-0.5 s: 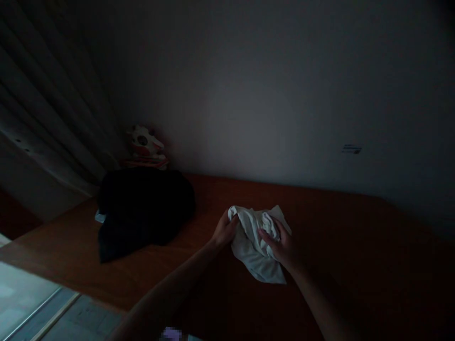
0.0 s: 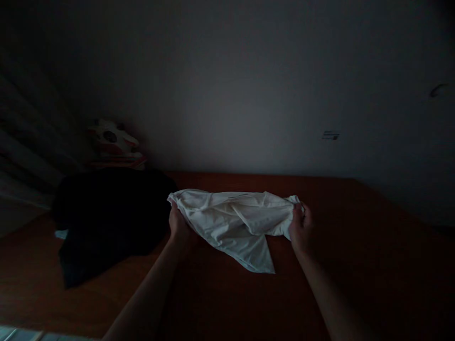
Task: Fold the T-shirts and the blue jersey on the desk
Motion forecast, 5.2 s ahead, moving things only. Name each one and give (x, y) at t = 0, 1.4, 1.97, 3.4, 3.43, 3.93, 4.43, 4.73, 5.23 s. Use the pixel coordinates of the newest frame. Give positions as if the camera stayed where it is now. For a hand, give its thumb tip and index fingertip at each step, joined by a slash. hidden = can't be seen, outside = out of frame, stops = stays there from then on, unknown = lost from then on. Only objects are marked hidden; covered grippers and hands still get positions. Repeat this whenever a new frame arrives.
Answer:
white T-shirt with dark print: (236, 221) (236, 232) (241, 235) (233, 231) (235, 233) (233, 236) (246, 257) (245, 254) (242, 257)
left hand: (177, 196)/(189, 199) (210, 212)/(210, 211) unknown
right hand: (297, 205)/(294, 201) (269, 223)/(268, 219) (245, 229)/(251, 213) (275, 210)/(270, 211) (281, 208)/(275, 210) (257, 237)/(255, 229) (287, 225)/(279, 229) (294, 204)/(290, 202) (265, 233)/(266, 219)

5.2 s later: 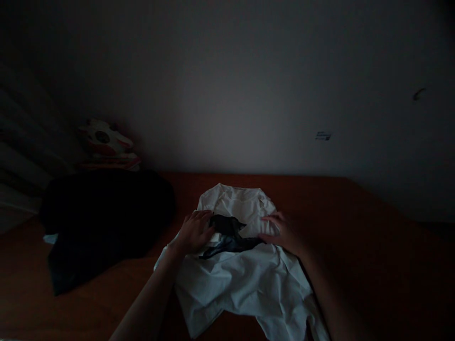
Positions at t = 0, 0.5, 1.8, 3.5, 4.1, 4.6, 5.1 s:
white T-shirt with dark print: (238, 258) (236, 257) (241, 252) (250, 258) (254, 257) (247, 244) (247, 241)
left hand: (213, 227)/(215, 216) (204, 223)/(205, 219) (198, 220)/(199, 215) (181, 228)/(190, 223) (210, 212)/(217, 206) (217, 197)/(214, 191) (217, 197)/(219, 191)
right hand: (260, 233)/(261, 219) (267, 218)/(273, 209) (275, 228)/(269, 217) (295, 242)/(291, 230) (277, 220)/(277, 212) (259, 210)/(264, 201) (263, 201)/(267, 195)

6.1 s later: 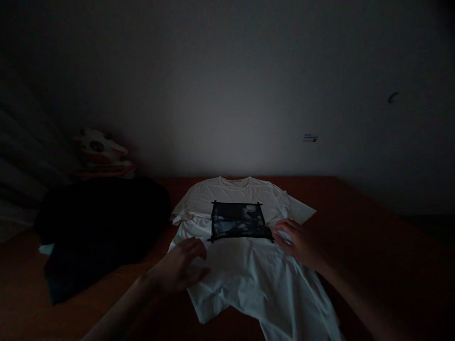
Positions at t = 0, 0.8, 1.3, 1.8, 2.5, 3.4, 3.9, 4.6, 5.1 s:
white T-shirt with dark print: (243, 248) (247, 254) (246, 281) (246, 261) (244, 275) (246, 278) (246, 267) (243, 256) (245, 253)
right hand: (275, 234)/(272, 234) (355, 320)/(342, 321) (354, 324)/(344, 324) (319, 287)/(309, 266) (320, 294)/(305, 279) (295, 259)/(290, 245) (290, 257)/(286, 247) (203, 243)/(198, 236) (221, 218)/(220, 218)

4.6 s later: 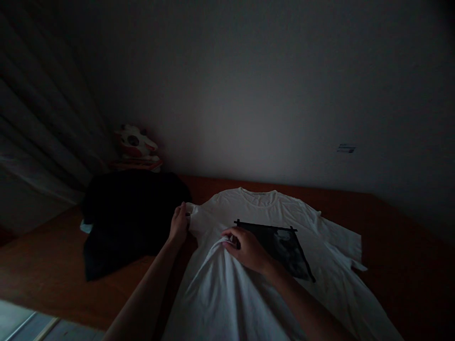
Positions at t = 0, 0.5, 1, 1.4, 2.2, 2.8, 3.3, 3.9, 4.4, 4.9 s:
white T-shirt with dark print: (267, 268) (270, 265) (272, 269) (272, 271) (272, 275) stops
left hand: (185, 201)/(188, 208) (187, 199)/(205, 200) (232, 246)/(230, 234) (231, 246)/(227, 244) (221, 233)/(232, 230) (223, 237)/(222, 240) (222, 245)/(225, 236) (224, 244)/(228, 234) (219, 234)/(220, 229) (222, 231)/(220, 233)
right hand: (225, 246)/(220, 238) (245, 223)/(242, 223) (242, 231)/(240, 219) (251, 224)/(247, 217) (257, 222)/(254, 219) (261, 217)/(257, 219) (239, 242)/(245, 243) (237, 240)/(238, 250) (257, 227)/(259, 219) (259, 224)/(257, 223)

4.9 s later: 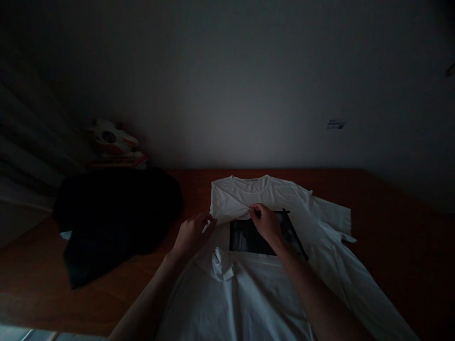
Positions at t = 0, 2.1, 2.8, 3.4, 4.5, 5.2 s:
white T-shirt with dark print: (267, 260) (268, 254) (260, 254) stops
left hand: (212, 221)/(212, 224) (232, 206)/(231, 197) (228, 208)/(227, 197) (233, 203)/(236, 199) (266, 213)/(264, 213) (268, 228)/(273, 220)
right hand: (251, 210)/(249, 209) (227, 229)/(230, 232) (226, 212)/(230, 225) (334, 208)/(341, 209) (315, 246)/(311, 229) (315, 240)/(317, 233)

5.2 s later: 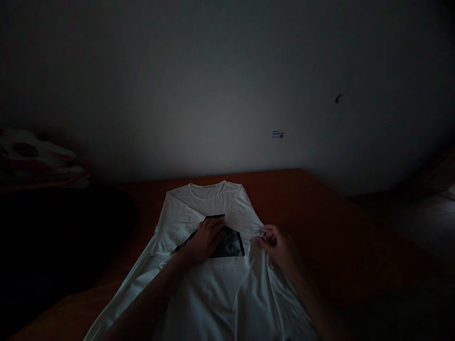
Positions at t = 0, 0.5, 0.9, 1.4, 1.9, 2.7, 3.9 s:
white T-shirt with dark print: (211, 262) (210, 263) (211, 263) (210, 260) (207, 253) (209, 258) (206, 281)
left hand: (222, 233)/(228, 224) (220, 230)/(223, 221) (220, 229)/(222, 220) (229, 224)/(233, 217) (251, 203)/(243, 194) (254, 225)/(254, 213) (131, 263)/(132, 272)
right hand: (258, 237)/(261, 230) (267, 230)/(270, 245) (259, 238)/(258, 237) (257, 240)/(255, 234) (257, 238)/(254, 235) (259, 237)/(260, 236) (271, 255)/(274, 256)

